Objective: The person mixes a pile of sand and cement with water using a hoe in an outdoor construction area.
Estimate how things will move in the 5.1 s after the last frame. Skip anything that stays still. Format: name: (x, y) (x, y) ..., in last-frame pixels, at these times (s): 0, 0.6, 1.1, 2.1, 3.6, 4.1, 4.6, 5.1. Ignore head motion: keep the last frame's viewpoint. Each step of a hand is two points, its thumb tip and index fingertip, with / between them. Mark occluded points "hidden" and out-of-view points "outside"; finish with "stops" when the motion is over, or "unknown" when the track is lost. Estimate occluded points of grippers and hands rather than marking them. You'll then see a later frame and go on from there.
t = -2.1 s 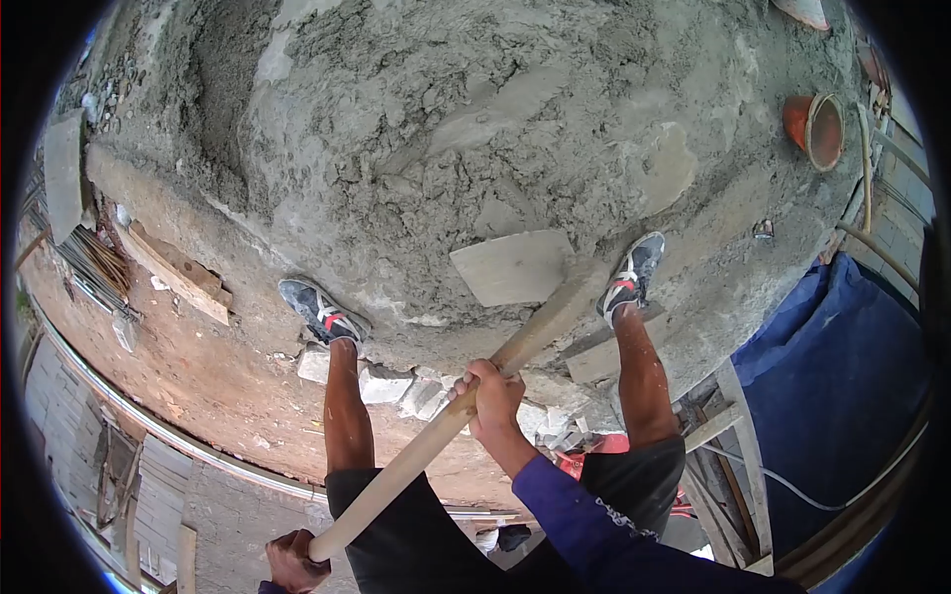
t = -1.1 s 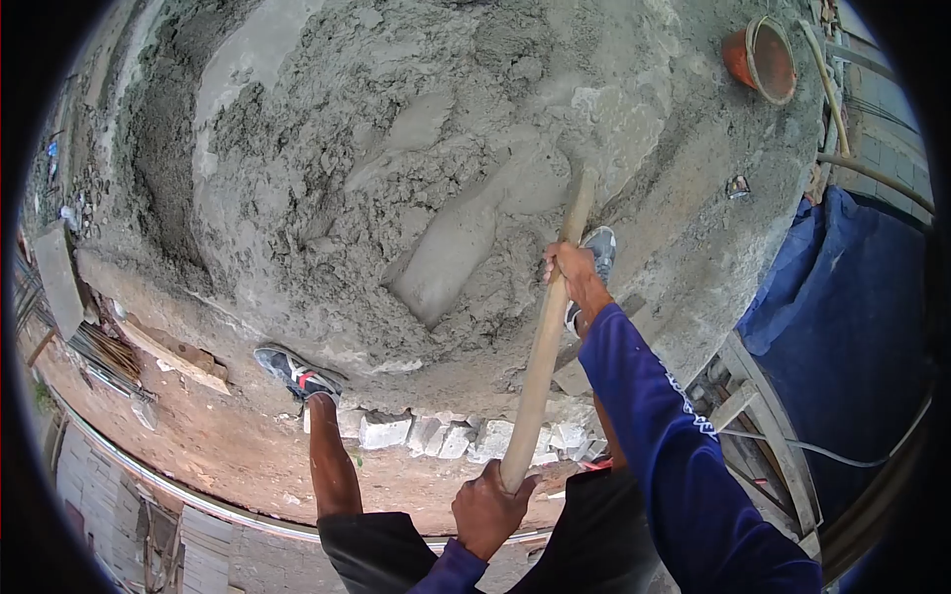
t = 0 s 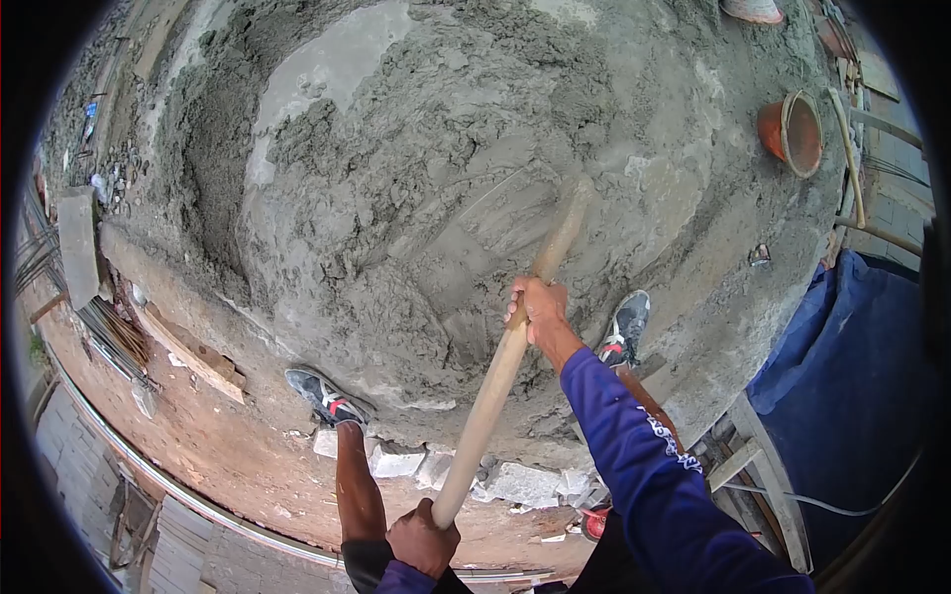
hoe with wooden handle: (514, 339) (538, 238) (582, 180) (592, 26) (634, 14) (606, 186) (577, 339) (704, 124)
left hand: (446, 518)/(434, 513) (532, 428)/(505, 445) (498, 473)/(483, 471) (572, 281)/(545, 287) (597, 142)/(581, 123) (538, 407)/(529, 389) (506, 550)/(498, 541) (650, 277)/(643, 259)
right hand: (514, 282)/(516, 285) (537, 166)/(536, 169) (528, 207)/(550, 199) (558, 47)/(580, 36) (610, 15)/(603, 30) (572, 194)/(576, 204) (559, 384)/(566, 374) (684, 121)/(674, 140)

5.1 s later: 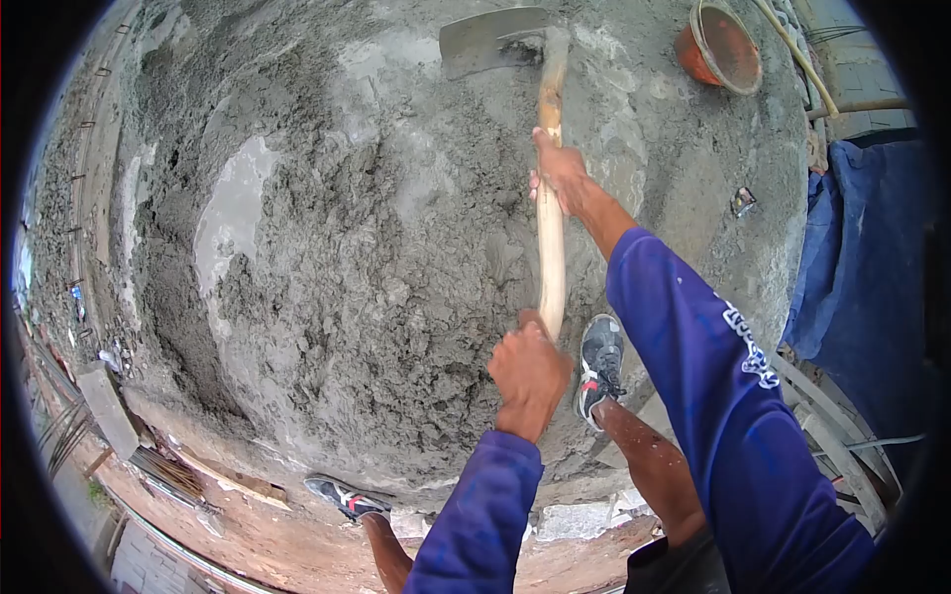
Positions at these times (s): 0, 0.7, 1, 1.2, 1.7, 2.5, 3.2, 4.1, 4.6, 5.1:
hoe with wooden handle: (550, 122) (448, 494) (588, 382) (553, 385) (407, 571) (366, 392) (524, 432) (403, 529) (566, 418) (365, 497)
left hand: (543, 346)/(529, 328) outside outside (493, 573)/(480, 557) outside (421, 535)/(413, 538) (476, 578)/(462, 573) outside (522, 553)/(511, 544) outside
right hand: (534, 128)/(537, 156) (408, 511)/(418, 510) (535, 414)/(547, 412) (553, 295)/(559, 293) (357, 570)/(364, 571) (338, 314)/(343, 308) (539, 359)/(542, 361) (410, 478)/(413, 480) (566, 340)/(573, 338) (341, 502)/(347, 503)

